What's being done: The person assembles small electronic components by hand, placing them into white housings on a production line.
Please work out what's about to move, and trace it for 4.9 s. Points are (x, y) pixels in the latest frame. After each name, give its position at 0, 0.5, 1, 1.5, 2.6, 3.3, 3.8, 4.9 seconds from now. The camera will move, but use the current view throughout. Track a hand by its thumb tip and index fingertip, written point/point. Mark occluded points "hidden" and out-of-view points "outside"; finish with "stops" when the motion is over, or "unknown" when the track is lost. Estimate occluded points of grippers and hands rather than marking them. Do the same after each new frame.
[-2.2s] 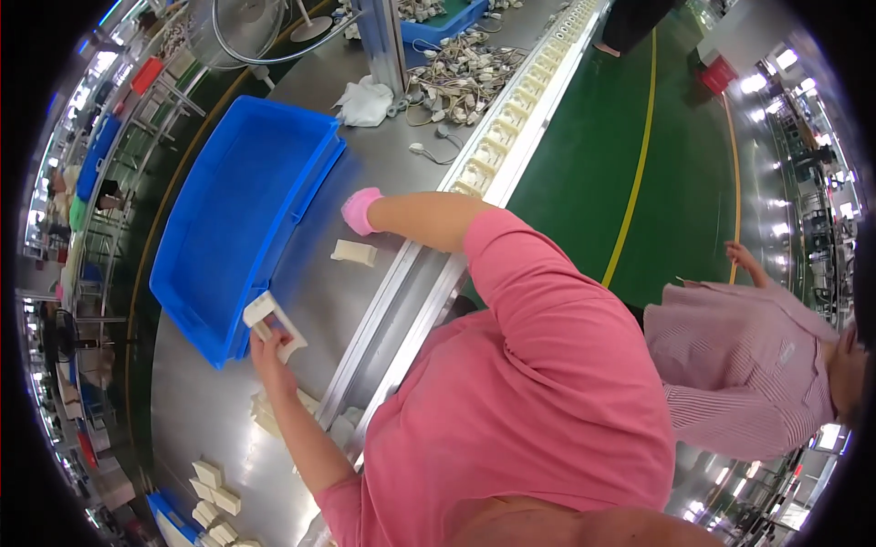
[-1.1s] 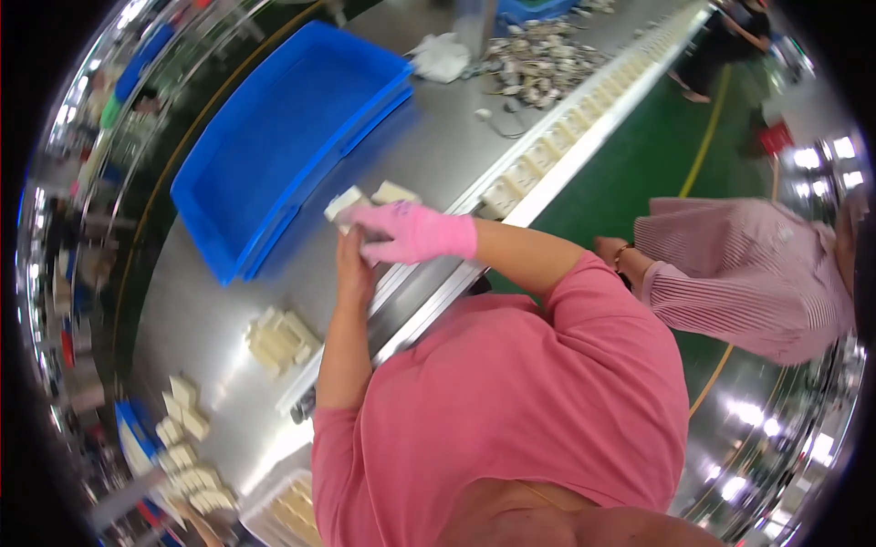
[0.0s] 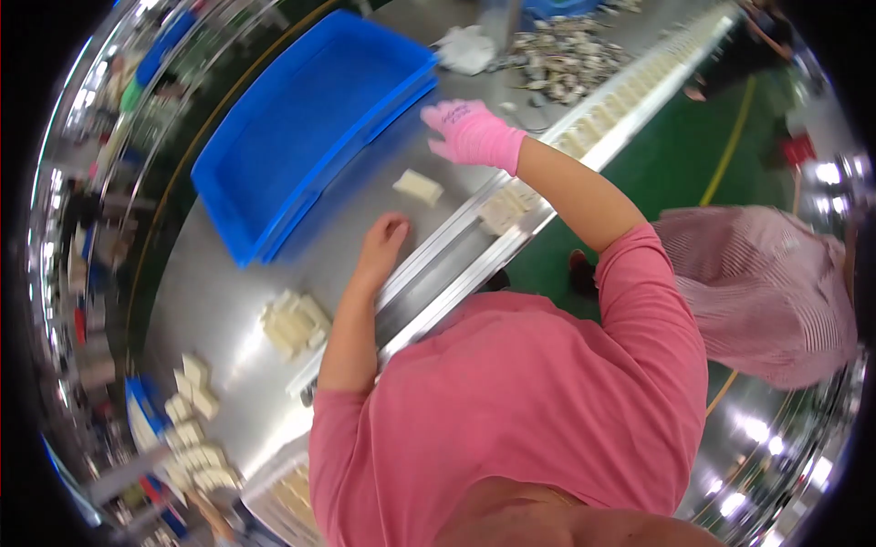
cream plastic housing frame: hidden hidden (289, 250) (351, 218) (364, 215) (430, 225) (468, 233) hidden
cream plastic housing frame: hidden hidden (321, 310) (321, 310) (321, 310) (321, 310) (361, 273) (374, 198)
cream plastic insert: (418, 187) (409, 187) (400, 188) (388, 188) (375, 218) hidden hidden hidden
cream plastic insert: hidden hidden hidden (430, 181) (430, 181) (430, 181) hidden (384, 205)
left hand: (402, 224)/(405, 219) (283, 298)/(277, 286) (277, 245)/(271, 223) (334, 220)/(340, 212) (369, 217)/(377, 204) (329, 265)/(327, 261) (343, 272)/(340, 266) (362, 205)/(373, 190)
right hand: (443, 136)/(442, 114) (415, 198)/(406, 183) (418, 197)/(404, 171) (382, 193)/(396, 189) (381, 229)/(363, 200) (447, 242)/(446, 223) (417, 195)/(410, 183) (396, 209)/(391, 187)

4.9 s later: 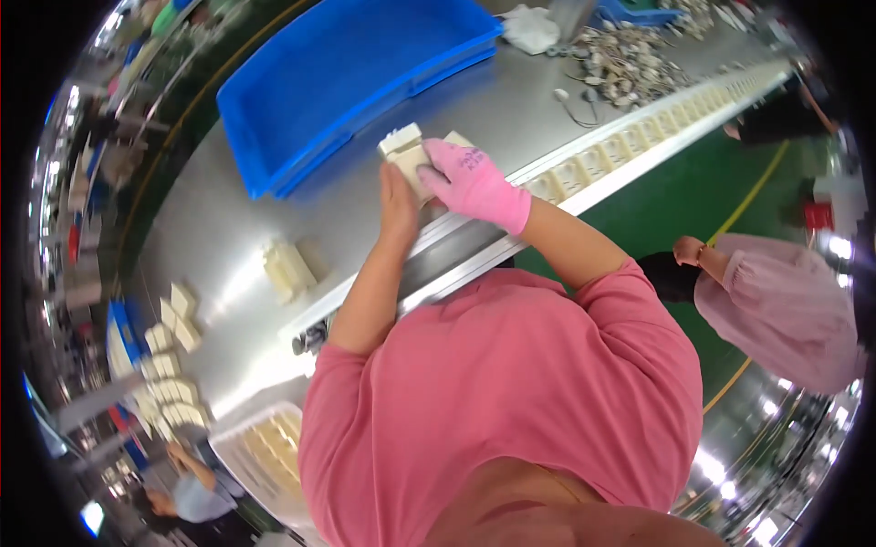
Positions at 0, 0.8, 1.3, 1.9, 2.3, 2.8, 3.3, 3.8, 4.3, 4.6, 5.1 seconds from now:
cream plastic housing frame: (408, 159) (392, 173) (431, 246) (477, 236) stops
cream plastic housing frame: (287, 269) (287, 269) (287, 269) (287, 269) (322, 208) (379, 173) (373, 171) (392, 190) (427, 230) (449, 255) (449, 255)
cream plastic housing frame: hidden hidden hidden hidden (276, 277) (276, 277) (276, 277) (276, 277) (276, 277) (282, 275) (307, 194)
cream plastic insert: (413, 168) (399, 179) (430, 250) hidden hidden hidden hidden hidden hidden hidden hidden
cream plastic insert: (458, 141) (458, 141) (453, 145) (447, 150) (443, 153) (401, 174) (385, 178) (394, 190) hidden hidden hidden
left hand: (389, 165)/(401, 152) (391, 167)/(404, 153) (437, 227)/(451, 224) (287, 279)/(299, 272) (321, 212)/(321, 201) (377, 168)/(382, 165) (368, 174)/(377, 156) (399, 184)/(409, 175) (288, 234)/(275, 211) (266, 262)/(256, 248) (310, 176)/(320, 175)
right hand: (424, 175)/(423, 152) (411, 187)/(399, 156) (433, 218)/(411, 206) (445, 174)/(446, 153) (461, 169)/(456, 143) (408, 166)/(422, 170) (397, 189)/(385, 149) (407, 173)/(381, 142) (428, 261)/(429, 233) (420, 177)/(422, 154) (438, 160)/(436, 150)

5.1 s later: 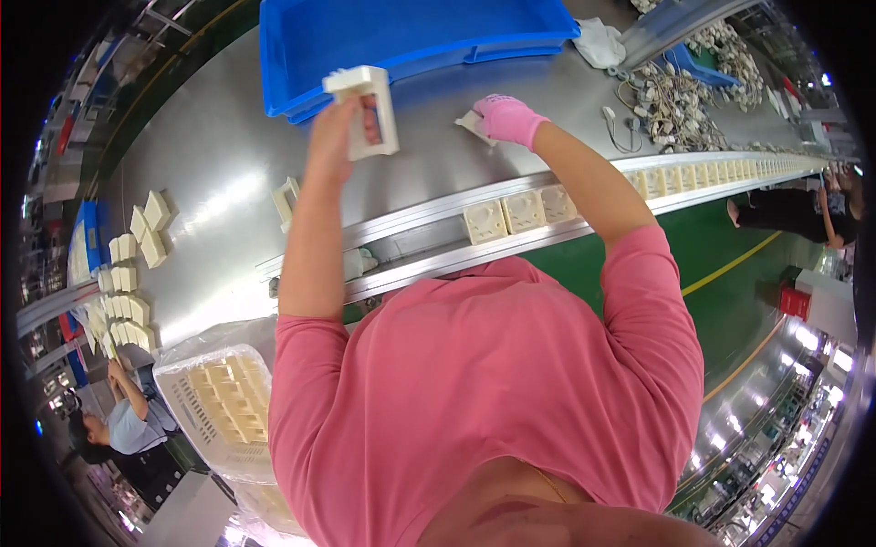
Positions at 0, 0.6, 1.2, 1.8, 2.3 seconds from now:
cream plastic housing frame: (364, 111) (419, 113) (427, 147) (444, 200) (455, 237)
cream plastic insert: (475, 126) (429, 122) (427, 151) hidden hidden
left hand: (354, 99)/(364, 101) (403, 114)/(421, 100) (432, 149)/(445, 143) (418, 222)/(413, 193) (308, 300)/(291, 280)
right hand: (479, 128)/(480, 118) (434, 133)/(442, 98) (452, 134)/(436, 96) (434, 232)/(424, 206) (407, 226)/(390, 214)

